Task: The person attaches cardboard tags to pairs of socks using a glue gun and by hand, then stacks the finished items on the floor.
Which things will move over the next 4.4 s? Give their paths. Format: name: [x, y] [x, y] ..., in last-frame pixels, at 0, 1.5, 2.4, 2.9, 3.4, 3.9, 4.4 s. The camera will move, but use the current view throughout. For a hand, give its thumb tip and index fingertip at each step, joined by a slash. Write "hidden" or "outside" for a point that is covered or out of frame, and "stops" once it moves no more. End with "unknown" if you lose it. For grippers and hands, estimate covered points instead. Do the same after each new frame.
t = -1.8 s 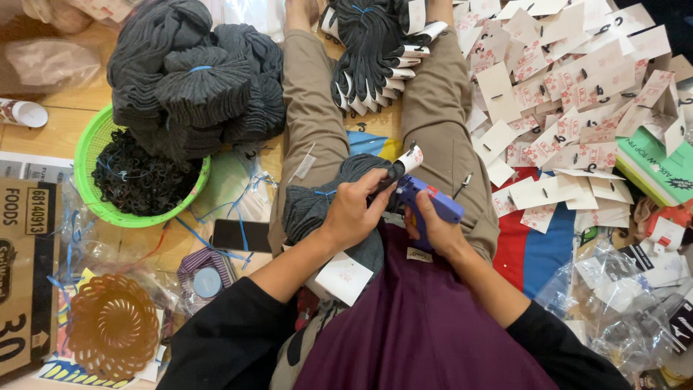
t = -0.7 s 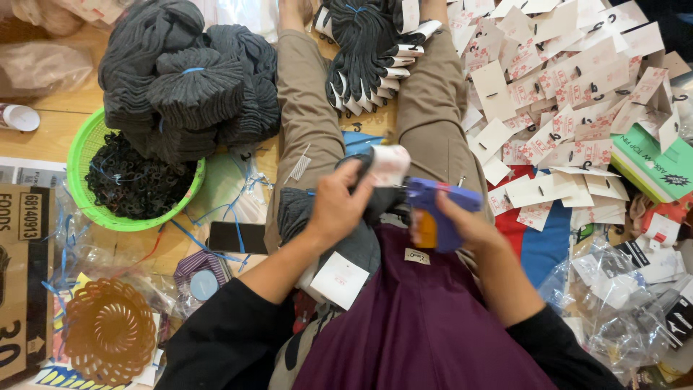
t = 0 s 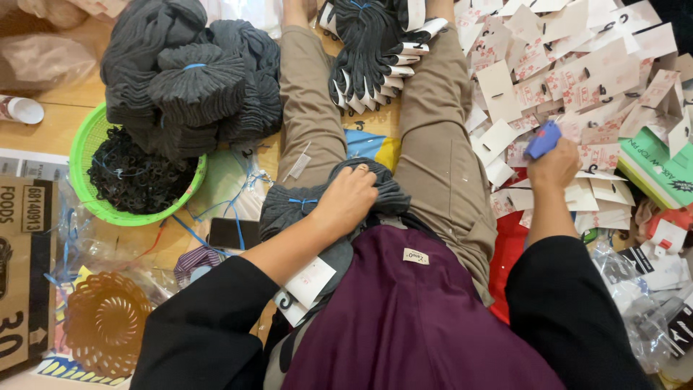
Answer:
blue tagging gun: [544, 141] [467, 178] [424, 203] [424, 207] [433, 202] [461, 208] [432, 204]
white cardboard tag with red print: hidden [419, 187] [411, 163] [410, 165] [412, 160] [387, 158] [396, 161]
pair of dark grey socks: [381, 190] [398, 177] [383, 175] [385, 173] [391, 174] [371, 173] [373, 171]
left hand: [371, 197]/[368, 200] [409, 186]/[415, 160] [396, 174]/[398, 170] [391, 178]/[393, 172] [395, 185]/[395, 177] [371, 172]/[369, 170] [380, 177]/[381, 169]
right hand: [531, 154]/[553, 146] [419, 192]/[435, 167] [394, 203]/[413, 209] [396, 205]/[409, 203] [412, 191]/[411, 219] [430, 205]/[439, 231] [405, 204]/[406, 219]

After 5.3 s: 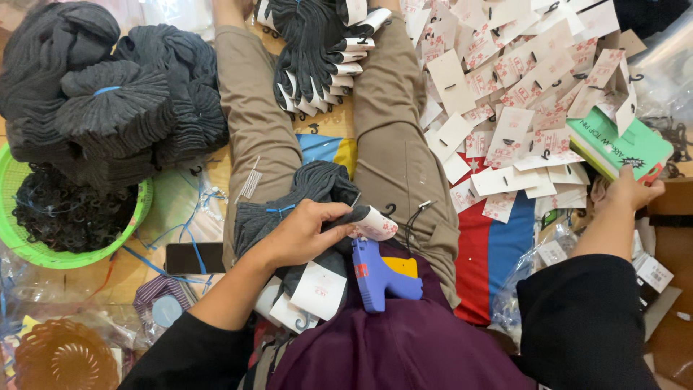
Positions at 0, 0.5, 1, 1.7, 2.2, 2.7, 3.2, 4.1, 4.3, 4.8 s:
blue tagging gun: [379, 277] [379, 277] [379, 277] [379, 277] [385, 286] [358, 245] [365, 271] [358, 263] [378, 242] [387, 232]
green box of tag pins: [618, 146] [595, 183] [551, 252] [537, 275] stops
clear strip of plastic tag pins: hidden hidden hidden hidden [416, 275] [379, 237] [432, 224] [352, 196] [371, 190] [385, 184]
white cardboard tag with red print: [376, 225] [382, 227] [369, 246] [355, 263] [354, 262] [312, 238] [320, 264] [287, 246] [305, 245] [309, 242]
pair of dark grey socks: [349, 217] [357, 218] [353, 224] [351, 232] [350, 233] [309, 202] [324, 221] [298, 209] [315, 218] [329, 229]
left hand: [354, 230]/[356, 230] [361, 228]/[362, 229] [358, 237]/[360, 234] [360, 241]/[356, 243] [357, 240]/[360, 239] [336, 206]/[338, 202] [343, 222]/[348, 219] [323, 213]/[325, 207] [333, 219]/[333, 213] [358, 245]/[342, 206]

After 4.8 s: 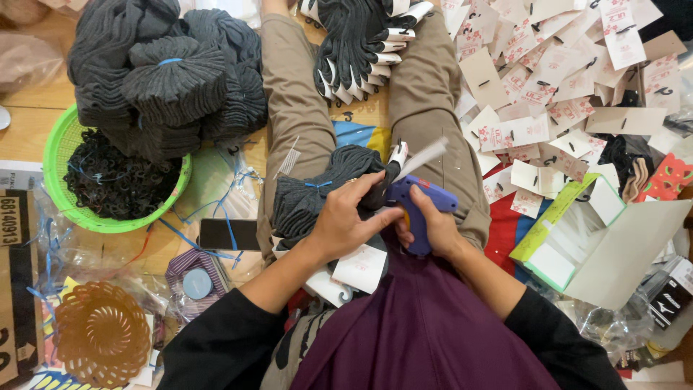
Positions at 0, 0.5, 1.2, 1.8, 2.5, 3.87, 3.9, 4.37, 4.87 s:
blue tagging gun: [421, 205] [513, 159] [541, 174] [569, 160] [445, 179] [414, 204] [415, 204] [454, 196] [491, 136]
clear strip of plastic tag pins: [422, 158] hidden hidden [619, 104] [423, 135] [383, 173] [384, 166] [408, 189] hidden
white cardboard tag with red print: [398, 156] [284, 307] [284, 307] [284, 307] [284, 307] [284, 307] [284, 307] [284, 307] hidden
white cardboard tag with red print: hidden hidden [520, 173] [521, 156] [393, 187] [388, 162] [388, 161] [389, 178] [317, 285]
pair of dark grey socks: [379, 186] [333, 268] [333, 268] [333, 268] [333, 268] [333, 268] [333, 268] [333, 268] hidden
pair of dark grey socks: hidden [357, 188] [333, 185] [355, 188] [372, 181] [366, 181] [367, 181] [367, 196] [340, 248]
left hand: [398, 211]/[384, 174] [363, 215]/[343, 200] [376, 192]/[374, 194] [357, 183]/[362, 173] [379, 189]/[389, 164] [381, 188]/[389, 171] [382, 188]/[390, 170] [356, 175]/[350, 137] [367, 180]/[362, 175]
right hand: [413, 187]/[399, 226] [490, 170]/[500, 163] [514, 175]/[520, 171] [523, 151]/[542, 142] [396, 183]/[406, 160] [385, 205]/[390, 221] [387, 202]/[392, 222] [427, 208]/[425, 218] [490, 151]/[503, 140]

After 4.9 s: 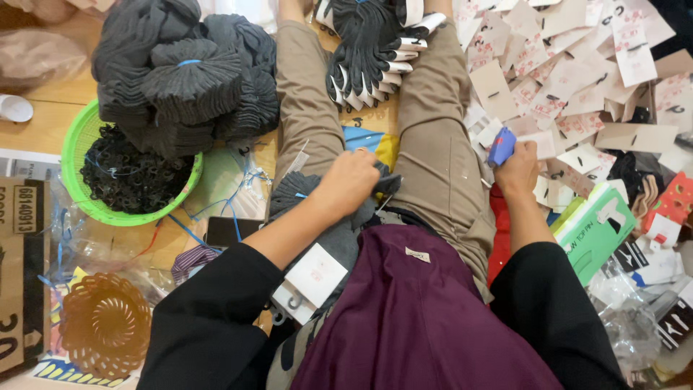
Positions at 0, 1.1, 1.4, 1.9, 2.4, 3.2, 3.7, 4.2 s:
blue tagging gun: [501, 147] [530, 204] [472, 194] [458, 197] [424, 211] [415, 210] [421, 205] [424, 208]
clear strip of plastic tag pins: hidden [572, 189] [466, 174] [440, 168] [388, 173] [384, 168] [397, 161] [414, 162]
white cardboard tag with red print: [535, 145] [466, 212] [414, 183] [400, 167] [389, 156] [393, 159] [397, 155] [395, 154]
pair of dark grey socks: [382, 182] [420, 188] [401, 180] [380, 190] [370, 177] [370, 179] [379, 184] [380, 174]
left hand: [376, 185]/[371, 180] [421, 192]/[419, 186] [410, 190]/[415, 167] [386, 173]/[387, 166] [375, 165]/[374, 165] [375, 175]/[378, 175] [391, 193]/[391, 160] [393, 189]/[409, 164]
right hand: [499, 162]/[513, 152] [473, 188]/[484, 180] [417, 196]/[434, 165] [420, 193]/[437, 182] [395, 209]/[408, 216] [387, 203]/[397, 216] [390, 204]/[399, 221] [408, 192]/[394, 220]

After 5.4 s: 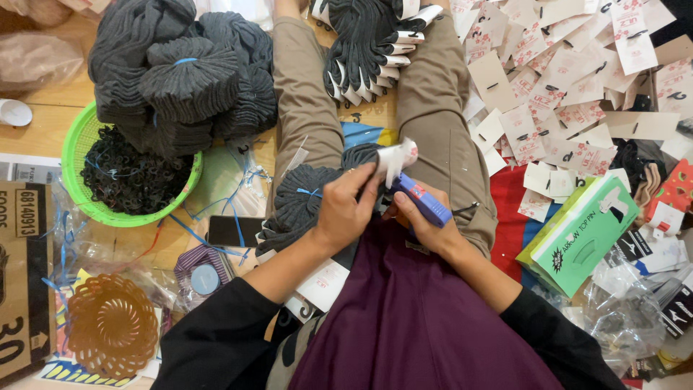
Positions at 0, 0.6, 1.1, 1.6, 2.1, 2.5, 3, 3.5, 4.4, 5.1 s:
blue tagging gun: [421, 200] [424, 203] [423, 206] [424, 205] [536, 130] [512, 140] [605, 130] [460, 183] [430, 198] [422, 202]
clear strip of plastic tag pins: [398, 158] [390, 160] [391, 163] [410, 159] [467, 137] [495, 126] [641, 83] [439, 170] [392, 168] [397, 180]
white cardboard tag with red print: [393, 159] [389, 152] [387, 157] [386, 154] [332, 265] stops
white cardboard tag with red print: hidden hidden hidden hidden hidden [520, 122] [556, 123] [415, 160] [387, 149] [395, 150]
pair of dark grey socks: [374, 179] [373, 181] [372, 181] [370, 170] [361, 230] stops
pair of dark grey socks: hidden hidden hidden hidden hidden [387, 169] [425, 196] [394, 163] [367, 172] [374, 168]
left hand: [379, 177]/[382, 169] [391, 179]/[396, 166] [394, 183]/[390, 172] [390, 187]/[401, 166] [366, 170]/[383, 206] [379, 173]/[376, 177] [413, 208]/[430, 175] [410, 178]/[417, 157] [375, 160]/[372, 164] [395, 179]/[403, 166]
right hand: [390, 196]/[392, 212] [403, 203]/[391, 208] [395, 213]/[395, 214] [423, 189]/[402, 220] [506, 130]/[505, 135] [505, 151]/[524, 141] [564, 122]/[576, 117] [416, 187]/[431, 159] [398, 199]/[412, 203] [388, 203]/[401, 208]

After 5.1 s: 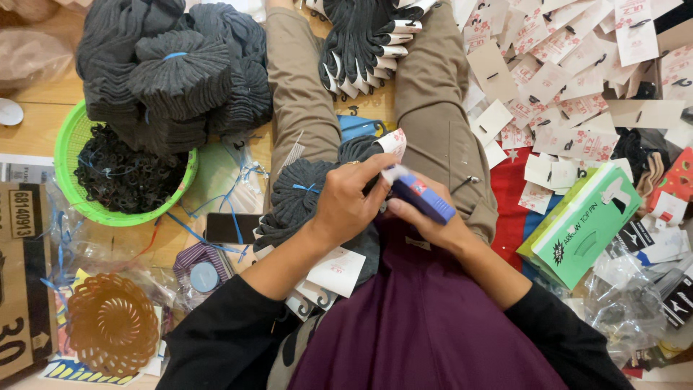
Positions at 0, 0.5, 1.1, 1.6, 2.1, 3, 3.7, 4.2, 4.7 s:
blue tagging gun: [421, 197] [455, 190] [561, 140] [609, 125] [543, 174] [439, 192] [424, 185] [426, 185] [537, 91]
clear strip of plastic tag pins: [395, 175] [417, 152] [549, 119] [641, 86] [575, 153] [407, 161] [392, 150] [403, 135] [530, 59]
white cardboard tag with red print: [392, 145] [391, 150] [352, 247] stops
white cardboard tag with red print: hidden hidden hidden [567, 121] [483, 166] [394, 140] [396, 144] [388, 139] [372, 250]
pair of dark grey socks: [370, 165] [369, 167] [357, 215] [357, 215] [357, 215] [357, 215] [357, 215] [357, 215] hidden
pair of dark grey socks: hidden hidden [372, 160] [386, 165] [419, 172] [372, 160] [375, 167] [371, 164] [350, 212]
left hand: [392, 175]/[400, 161] [367, 161]/[365, 120] [368, 159]/[369, 160] [377, 168]/[380, 167] [427, 175]/[430, 161] [379, 152]/[376, 152] [390, 171]/[393, 136] [385, 162]/[394, 131] [369, 127]/[363, 152]
right hand: [386, 199]/[400, 204] [430, 188]/[428, 204] [554, 153]/[573, 146] [576, 119]/[591, 116] [475, 168]/[482, 161] [405, 191]/[417, 186] [394, 186]/[404, 200] [410, 171]/[403, 200] [515, 102]/[522, 99]

